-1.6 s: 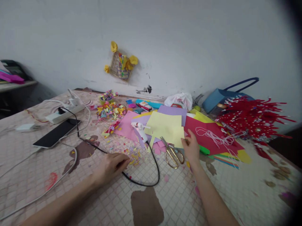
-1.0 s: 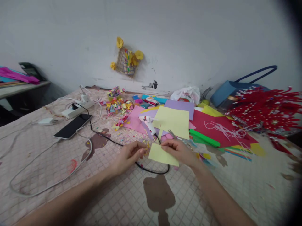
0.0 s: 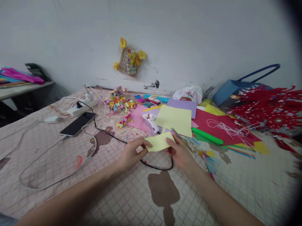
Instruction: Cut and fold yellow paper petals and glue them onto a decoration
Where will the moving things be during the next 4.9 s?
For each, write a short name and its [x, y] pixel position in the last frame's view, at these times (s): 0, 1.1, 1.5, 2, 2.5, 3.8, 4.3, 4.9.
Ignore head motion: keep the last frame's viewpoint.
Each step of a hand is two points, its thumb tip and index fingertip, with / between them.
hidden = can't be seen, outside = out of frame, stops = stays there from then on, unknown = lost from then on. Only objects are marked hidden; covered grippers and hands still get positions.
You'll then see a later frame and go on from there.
small pale yellow paper piece: [159, 143] [158, 153] [161, 161] [161, 168] [160, 167] [159, 163] stops
left hand: [146, 149]/[151, 147] [154, 152]/[149, 153] [156, 159]/[151, 158] [156, 159]/[152, 156] [156, 159]/[152, 150] [153, 147]/[151, 155] [153, 149]/[151, 153] [154, 150]/[150, 155]
right hand: [166, 140]/[165, 139] [159, 149]/[160, 149] [158, 154]/[157, 153] [157, 159]/[158, 162] [156, 155]/[156, 160] [157, 154]/[158, 157] stops

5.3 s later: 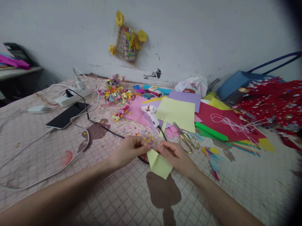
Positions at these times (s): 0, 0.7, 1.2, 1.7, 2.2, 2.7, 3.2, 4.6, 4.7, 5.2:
small pale yellow paper piece: [159, 164] [160, 165] [159, 166] [159, 167] [160, 166] [160, 161] [159, 170] [156, 154] [156, 150] [151, 139]
left hand: [154, 147]/[148, 152] [153, 144]/[149, 152] [154, 149]/[147, 156] [155, 153]/[148, 160] [156, 152]/[150, 162] [157, 167]/[152, 170] [154, 151]/[148, 154] [156, 162]/[150, 167] [156, 160]/[151, 163] [146, 137]/[143, 139]
right hand: [158, 148]/[158, 157] [156, 153]/[158, 158] [157, 148]/[159, 158] [155, 154]/[158, 159] [156, 150]/[160, 155] [159, 147]/[161, 153] [154, 154]/[159, 159] [158, 147]/[157, 147] [159, 148]/[159, 148] [178, 131]/[181, 132]

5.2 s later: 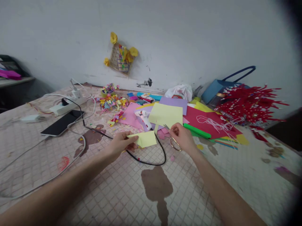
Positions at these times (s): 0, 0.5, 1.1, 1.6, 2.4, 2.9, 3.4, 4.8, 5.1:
small pale yellow paper piece: [144, 139] [146, 137] [148, 144] [146, 141] [140, 126] [141, 130] [142, 131] [141, 135] [142, 137]
gold-handled scissors: [173, 137] [174, 136] [165, 134] [166, 134] [149, 153] [148, 151] stops
left hand: [140, 138]/[137, 140] [140, 140]/[137, 140] [146, 146]/[141, 147] [143, 141]/[141, 142] [134, 130]/[135, 129] [137, 133]/[137, 132] [137, 133]/[137, 133] [139, 136]/[140, 136] [141, 139]/[142, 139]
right hand: [168, 132]/[171, 132] [173, 136]/[179, 139] [154, 143]/[155, 141] [154, 142]/[157, 141] [145, 157]/[144, 162] [146, 154]/[146, 162] [145, 154]/[147, 163] [147, 153]/[148, 164] [147, 153]/[148, 164]

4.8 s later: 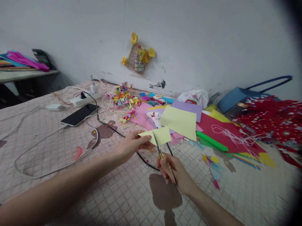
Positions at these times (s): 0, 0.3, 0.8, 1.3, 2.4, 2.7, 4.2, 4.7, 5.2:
small pale yellow paper piece: [154, 136] [155, 139] [154, 140] [152, 140] [155, 160] [156, 158] [155, 150] [155, 154] [154, 143]
gold-handled scissors: [161, 155] [161, 154] [161, 154] [161, 154] [187, 137] [187, 137] [187, 135] [170, 148] [170, 150]
left hand: [152, 138]/[153, 137] [154, 140]/[155, 141] [155, 141]/[155, 142] [155, 142]/[154, 142] [161, 162]/[159, 163] [160, 150]/[153, 157] [157, 147]/[151, 151] [159, 151]/[153, 155] [156, 145]/[150, 149]
right hand: [161, 156]/[159, 169] [161, 157]/[159, 168] [161, 157]/[159, 169] [160, 157]/[162, 170] [159, 158]/[157, 160] [160, 155]/[164, 162] [190, 139]/[191, 140] [162, 156]/[163, 156] [166, 152]/[162, 157]

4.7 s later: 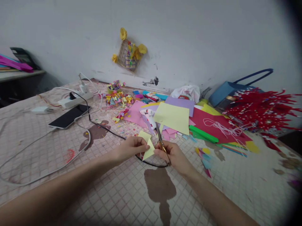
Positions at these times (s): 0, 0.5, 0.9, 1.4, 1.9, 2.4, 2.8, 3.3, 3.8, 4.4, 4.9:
small pale yellow paper piece: [149, 151] [147, 140] [144, 136] [142, 135] [142, 135] [143, 135] [142, 135] [142, 135] [143, 136] [145, 140] [145, 139]
gold-handled scissors: [161, 143] [161, 145] [157, 147] [156, 148] stops
left hand: [152, 147]/[147, 151] [149, 141]/[144, 145] [147, 136]/[142, 139] [146, 136]/[142, 138] [146, 136]/[141, 138] [145, 136]/[141, 138] [145, 136]/[140, 137] [145, 136]/[140, 137] [147, 138]/[142, 140] [148, 141]/[143, 143] [149, 141]/[144, 142]
right hand: [154, 151]/[156, 151] [158, 147]/[155, 153] [157, 151]/[156, 160] [155, 152]/[157, 163] stops

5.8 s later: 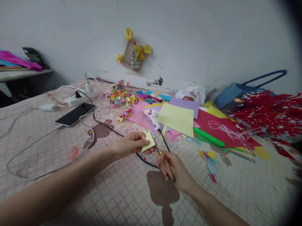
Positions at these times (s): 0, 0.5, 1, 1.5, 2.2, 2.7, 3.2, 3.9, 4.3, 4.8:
small pale yellow paper piece: [149, 141] [151, 144] [152, 153] [153, 154] [158, 149] [157, 144] [158, 145] [158, 150] stops
gold-handled scissors: [160, 153] [164, 147] [165, 149] [166, 149] [169, 147] [171, 142] [186, 133] [188, 135] stops
left hand: [152, 144]/[146, 144] [152, 145]/[149, 147] [153, 153]/[150, 155] [156, 148]/[151, 154] [157, 158]/[157, 149] [153, 149]/[155, 144] [154, 152]/[156, 144] [153, 155]/[157, 151] [151, 154]/[156, 151] [157, 153]/[152, 153]
right hand: [156, 154]/[161, 168] [163, 147]/[157, 158] [159, 151]/[164, 160] [157, 154]/[160, 159] [157, 154]/[162, 160] [163, 147]/[167, 153] [182, 136]/[185, 139] [162, 148]/[161, 151] [161, 150]/[163, 153] [160, 152]/[161, 152]

